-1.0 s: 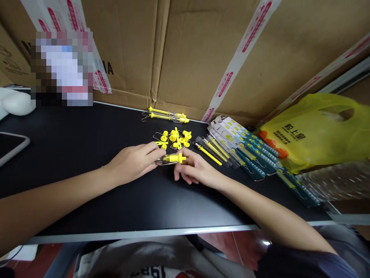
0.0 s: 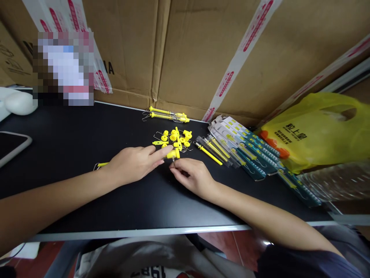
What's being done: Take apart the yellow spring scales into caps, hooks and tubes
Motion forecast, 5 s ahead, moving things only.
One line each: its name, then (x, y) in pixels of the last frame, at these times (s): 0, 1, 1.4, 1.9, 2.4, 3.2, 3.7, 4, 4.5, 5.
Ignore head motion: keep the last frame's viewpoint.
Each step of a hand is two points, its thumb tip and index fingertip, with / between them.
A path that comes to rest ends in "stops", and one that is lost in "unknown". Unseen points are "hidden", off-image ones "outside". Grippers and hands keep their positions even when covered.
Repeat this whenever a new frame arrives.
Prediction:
metal wire loop handle: (174, 161) (172, 176) (174, 175) (176, 171) (176, 171) (175, 171) (178, 170) (178, 157) (176, 161) (177, 168)
yellow plastic end cap: (173, 154) (172, 166) (172, 167) (172, 163) (170, 164) (171, 164) (174, 163) (173, 154) (174, 154) (174, 161)
left hand: (160, 161)/(168, 150) (166, 170)/(167, 162) (166, 171)/(167, 165) (167, 168)/(168, 159) (166, 168)/(163, 163) (166, 168)/(166, 160) (170, 166)/(168, 161) (169, 157)/(168, 149) (170, 158)/(168, 150) (169, 163)/(167, 158)
right hand: (173, 170)/(172, 174) (174, 167)/(176, 172) (173, 166)/(179, 173) (171, 162)/(181, 174) (172, 162)/(181, 172) (172, 161)/(181, 173) (176, 160)/(185, 169) (179, 164)/(181, 163) (177, 167)/(171, 170) (183, 161)/(184, 164)

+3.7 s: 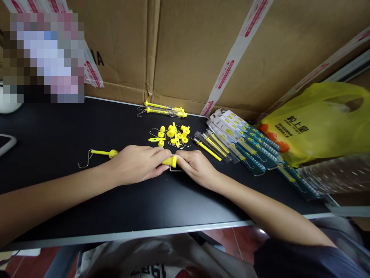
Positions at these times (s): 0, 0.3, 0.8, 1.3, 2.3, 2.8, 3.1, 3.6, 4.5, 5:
yellow spring scale rod with spring and hook: (134, 157) (132, 154) (131, 158) (131, 161) (122, 166) (118, 166) (114, 163) (112, 162) (113, 162) (112, 158)
metal wire loop handle: (175, 168) (175, 155) (173, 160) (173, 167) (174, 172) (174, 167) (173, 167) (172, 154) (167, 147) (165, 146)
yellow plastic end cap: (171, 161) (169, 152) (170, 152) (170, 159) (169, 164) (169, 158) (166, 155) (163, 156) (166, 157) (165, 148)
left hand: (166, 165)/(164, 160) (165, 156)/(164, 147) (166, 157)/(164, 148) (166, 162)/(163, 157) (164, 170)/(160, 164) (165, 163)/(160, 157) (162, 160)/(158, 154) (160, 160)/(157, 153) (159, 161)/(161, 154) (159, 154)/(162, 144)
right hand: (173, 158)/(183, 167) (176, 162)/(178, 161) (173, 166)/(168, 170) (180, 159)/(181, 163) (171, 161)/(170, 165) (171, 157)/(173, 163) (170, 159)/(172, 163) (178, 152)/(174, 143) (175, 152)/(169, 151) (162, 259)/(179, 276)

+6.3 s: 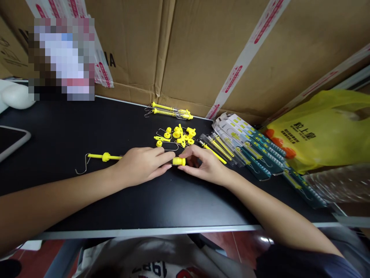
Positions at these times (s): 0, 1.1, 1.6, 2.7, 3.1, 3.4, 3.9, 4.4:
yellow spring scale rod with spring and hook: (123, 158) (124, 158) (122, 159) (137, 158) (154, 160) (152, 160) stops
yellow plastic end cap: (179, 161) (192, 155) (165, 127) (161, 129) stops
clear plastic scale tube: (150, 160) (153, 159) (152, 161) (164, 159) (169, 162) (164, 160) (162, 160) (160, 158)
yellow plastic spring hanger bolt: hidden hidden hidden (161, 159) (179, 162) (178, 162) stops
left hand: (168, 165)/(171, 158) (168, 164)/(171, 157) (167, 165)/(170, 158) (140, 135)/(136, 130) (157, 145)/(158, 141) (158, 163)/(159, 157) (157, 162)/(158, 158) (156, 161)/(158, 156)
right hand: (180, 169)/(181, 161) (193, 159)/(188, 154) (163, 130)/(161, 125) (178, 165)/(177, 159) (176, 167)/(176, 162) (176, 167)/(174, 159) (186, 162)/(184, 161) (187, 146)/(187, 145)

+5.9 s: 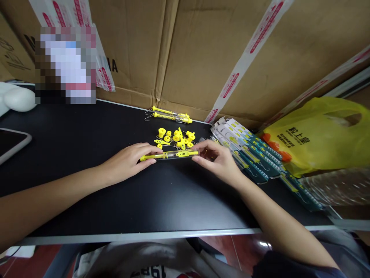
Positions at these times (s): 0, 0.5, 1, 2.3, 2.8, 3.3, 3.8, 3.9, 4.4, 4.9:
yellow spring scale rod with spring and hook: (155, 157) (152, 155) (151, 159) (152, 160) (153, 161) (157, 165) (160, 162) (163, 162) (162, 162) (163, 165)
clear plastic scale tube: (178, 154) (181, 150) (203, 143) (223, 151) (223, 154) stops
yellow plastic spring hanger bolt: (186, 154) (180, 151) (180, 156) (171, 161) (171, 164) (180, 166) (183, 161) (184, 160) (185, 161) (183, 166)
left hand: (157, 160)/(162, 154) (156, 158)/(160, 152) (158, 161)/(159, 157) (158, 162)/(160, 159) (159, 165)/(161, 162) (163, 168)/(165, 166) (166, 171)/(172, 156) (171, 170)/(175, 157) (174, 164)/(174, 162) (173, 168)/(171, 169)
right hand: (193, 158)/(192, 151) (197, 153)/(198, 148) (224, 133)/(222, 134) (219, 140)/(217, 130) (185, 167)/(179, 155) (180, 169)/(179, 170) (187, 162)/(182, 164) (188, 161)/(185, 163) (189, 164)/(183, 159) (185, 170)/(182, 174)

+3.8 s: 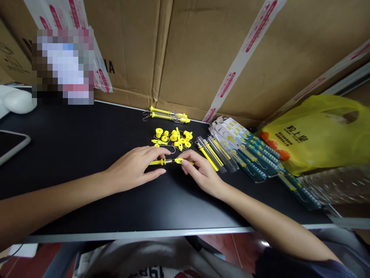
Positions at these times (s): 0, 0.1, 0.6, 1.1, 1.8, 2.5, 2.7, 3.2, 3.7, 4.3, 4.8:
yellow spring scale rod with spring and hook: (157, 162) (159, 162) (159, 162) (160, 165) (161, 164) (162, 166) (162, 166) (163, 166) (163, 167) (164, 166) (163, 161)
yellow plastic spring hanger bolt: (179, 161) (181, 160) (182, 161) (180, 166) (180, 166) (178, 169) (178, 169) (179, 168) (179, 170) (180, 170) (206, 148)
left hand: (163, 170)/(169, 156) (168, 169)/(172, 157) (171, 163)/(171, 161) (169, 167)/(168, 168) (173, 167)/(171, 168) (173, 169)/(172, 169) (173, 168)/(173, 169) (173, 170)/(171, 170) (173, 170)/(171, 171) (175, 168)/(172, 169) (172, 164)/(170, 164)
right hand: (183, 162)/(179, 164) (185, 160)/(181, 163) (186, 163)/(180, 158) (182, 170)/(179, 173) (182, 169)/(178, 165) (181, 171)/(178, 178) (182, 169)/(179, 180) (181, 169)/(179, 179) (181, 168)/(182, 182) (182, 166)/(184, 179) (204, 144)/(201, 157)

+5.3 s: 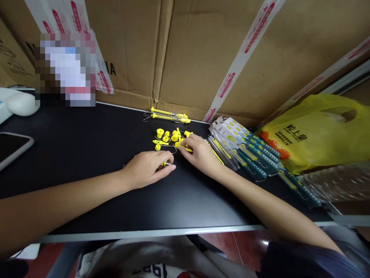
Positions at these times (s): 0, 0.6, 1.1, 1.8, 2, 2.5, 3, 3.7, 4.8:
yellow spring scale rod with spring and hook: (162, 164) (164, 150) (164, 150) (180, 153) (182, 152) (176, 188) (161, 179) (169, 168) (169, 168)
left hand: (172, 166)/(170, 166) (166, 154)/(173, 146) (168, 154)/(175, 145) (167, 160)/(175, 149) (168, 158)/(173, 150) (170, 166)/(183, 163) (170, 168)/(183, 173) (174, 169)/(179, 154) (172, 170)/(177, 159)
right hand: (181, 148)/(182, 150) (184, 148)/(181, 163) unknown

